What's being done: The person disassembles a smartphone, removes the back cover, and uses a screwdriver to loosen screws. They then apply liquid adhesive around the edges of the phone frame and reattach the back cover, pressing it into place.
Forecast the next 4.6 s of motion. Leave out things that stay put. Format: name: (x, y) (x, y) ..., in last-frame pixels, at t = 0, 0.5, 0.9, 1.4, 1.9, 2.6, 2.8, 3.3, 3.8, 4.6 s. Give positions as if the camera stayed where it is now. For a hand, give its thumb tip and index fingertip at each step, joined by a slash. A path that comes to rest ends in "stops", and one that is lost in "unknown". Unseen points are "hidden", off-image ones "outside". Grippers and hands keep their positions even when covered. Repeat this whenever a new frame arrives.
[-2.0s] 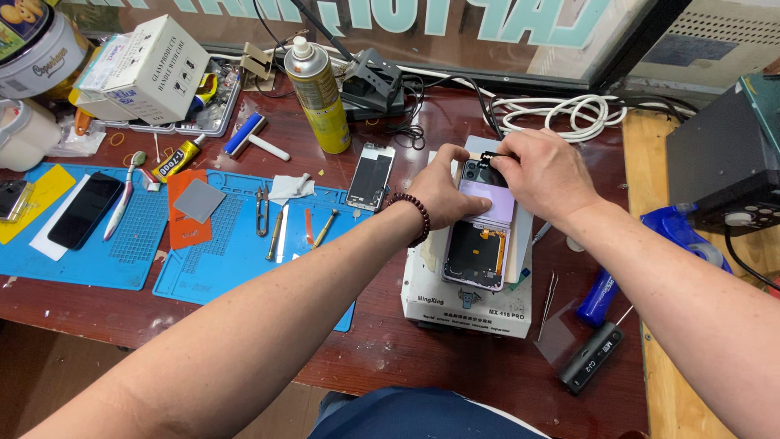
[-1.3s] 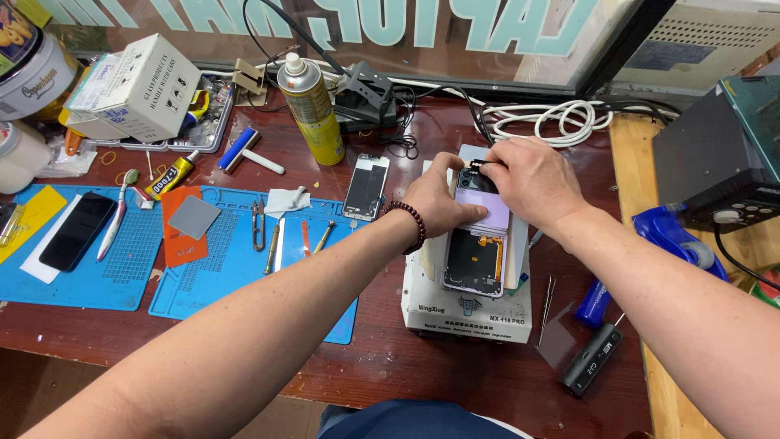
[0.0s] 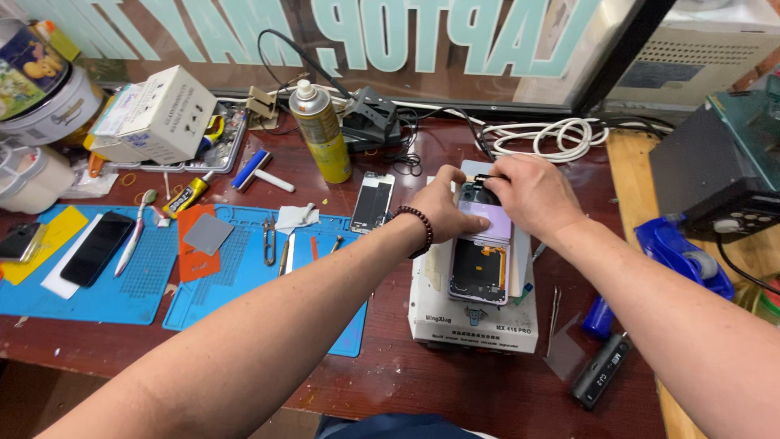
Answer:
left hand: (486, 230)/(458, 180) (483, 230)/(444, 194) (472, 208)/(459, 161) (473, 206)/(462, 181) (473, 207)/(464, 182) (472, 211)/(463, 188) (471, 210)/(463, 186) (470, 205)/(461, 179) stops

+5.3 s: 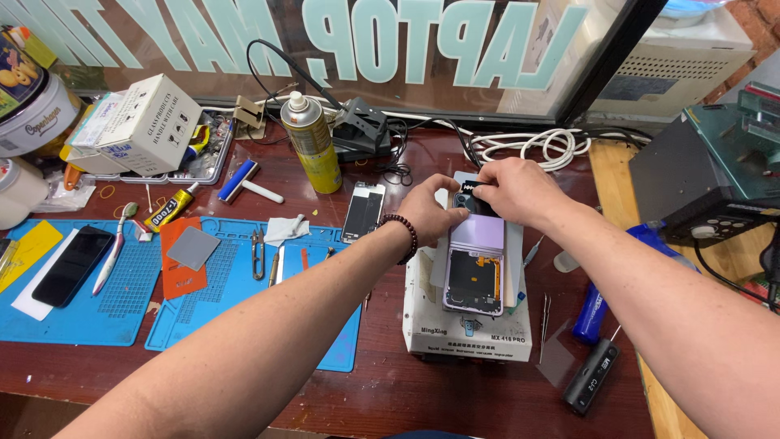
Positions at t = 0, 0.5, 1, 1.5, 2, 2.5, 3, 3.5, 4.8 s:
small translucent squeeze bottle: (565, 261) (565, 261) (565, 261) (565, 261) (565, 261) (565, 261) (565, 261) (565, 261) (522, 214)
right hand: (478, 192)/(482, 187) (481, 192)/(486, 187) (485, 197)/(490, 194) (485, 191)/(489, 189) (485, 190)/(490, 190) (478, 193)/(482, 192) (478, 195)/(482, 195) (606, 191)/(612, 187) (516, 233)/(524, 205)

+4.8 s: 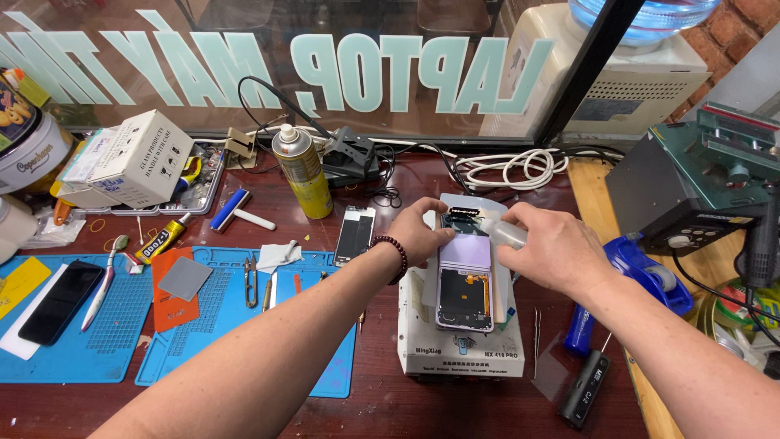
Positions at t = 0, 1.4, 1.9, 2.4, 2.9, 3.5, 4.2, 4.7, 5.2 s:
double-edge razor blade: (464, 212) (464, 212) (464, 212) (464, 212) (455, 208) (460, 204) (463, 199) (502, 233) (505, 223)
small translucent squeeze bottle: (506, 232) (555, 243) (547, 266) stops
right hand: (501, 249)/(507, 223) (545, 250)/(561, 235) (551, 281)/(564, 253) (497, 210)/(498, 196) (461, 210)/(465, 206) (463, 209)/(471, 208) (471, 203)/(475, 199) (502, 242)/(502, 250) (506, 232)/(509, 244)

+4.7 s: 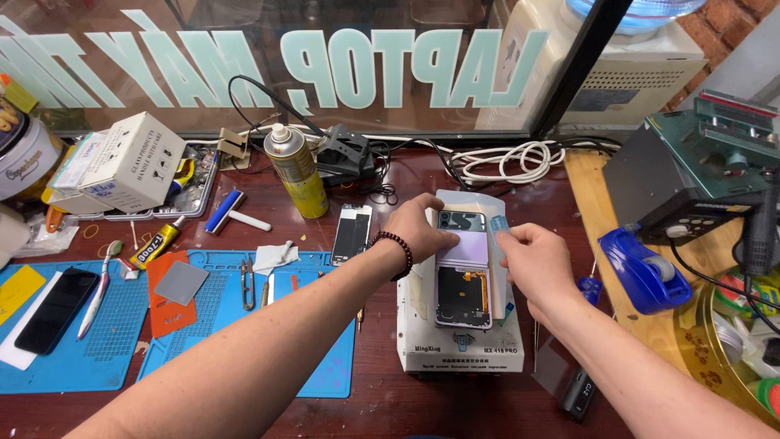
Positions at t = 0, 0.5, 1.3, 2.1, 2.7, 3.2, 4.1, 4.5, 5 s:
purple flip smartphone: (463, 267) (463, 266) (462, 251) (451, 241) stops
double-edge razor blade: (498, 227) (502, 216) (502, 224) (488, 209) (486, 211) (483, 210) (476, 210) (471, 211) (469, 212)
left hand: (456, 243)/(439, 208) (460, 242)/(438, 204) (476, 271)/(442, 216) (468, 274)/(450, 220) (462, 271)/(448, 226) (463, 271)/(450, 225) (463, 271)/(446, 226) (466, 272)/(445, 231) (464, 275)/(448, 233)
right hand: (499, 235)/(499, 243) (502, 226)/(506, 237) (505, 231)/(499, 232) (494, 213)/(496, 204) (492, 214)/(492, 209) (489, 214)/(488, 208) (480, 214)/(481, 209) (476, 215)/(478, 210) (473, 214)/(476, 209)

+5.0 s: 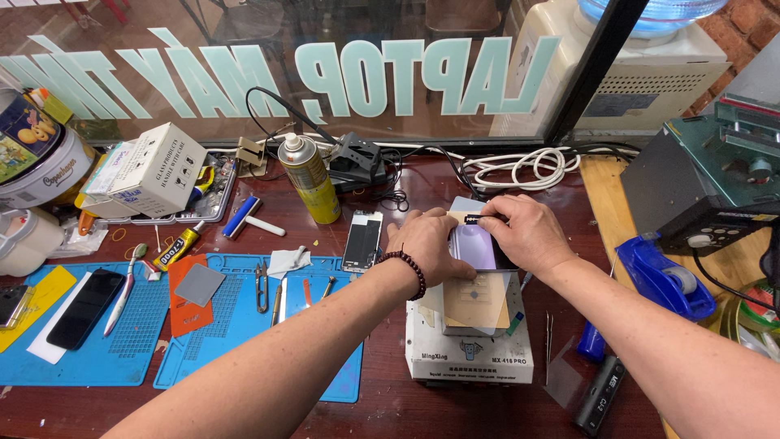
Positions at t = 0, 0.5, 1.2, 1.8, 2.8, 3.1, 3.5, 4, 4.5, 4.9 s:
small translucent squeeze bottle: (558, 269) (558, 269) (558, 269) (558, 269) (556, 265) (568, 243) (527, 236) (519, 237) (526, 237) (578, 222)
left hand: (471, 284)/(456, 241) (471, 282)/(457, 233) (471, 282)/(460, 228) stops
right hand: (482, 222)/(485, 217) (481, 221)/(484, 216) (479, 220)/(480, 214) (479, 220)/(480, 214) (547, 273)/(561, 259) (555, 244)/(564, 221) (518, 251)/(516, 224) (512, 251)/(514, 225) (520, 252)/(520, 226) (570, 217)/(583, 197)

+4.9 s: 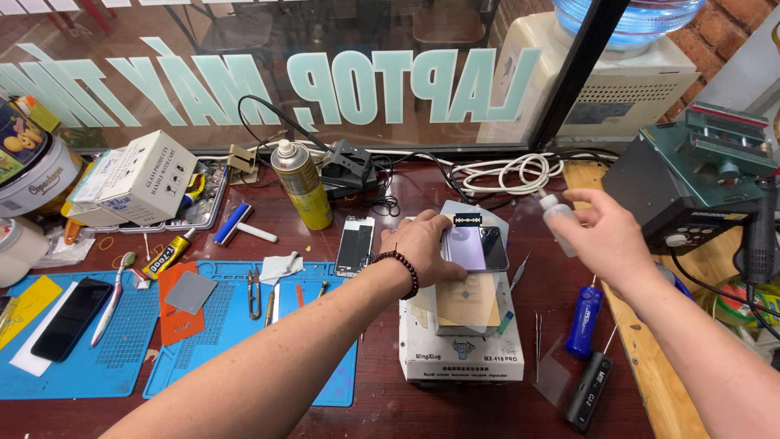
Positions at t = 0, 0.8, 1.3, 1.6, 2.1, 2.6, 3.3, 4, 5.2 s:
double-edge razor blade: (467, 219) (467, 219) (467, 219) (460, 217) (457, 217) (454, 217) (452, 217) (469, 218) (482, 215)
small translucent squeeze bottle: (561, 222) (543, 260) stops
right hand: (553, 219)/(565, 199) (534, 267)/(556, 235) (516, 202)/(514, 186) (468, 222)/(464, 212) (462, 222)/(466, 216) (459, 222)/(463, 216) (457, 222)/(461, 217) (476, 224)/(478, 218) (494, 219)/(494, 222)

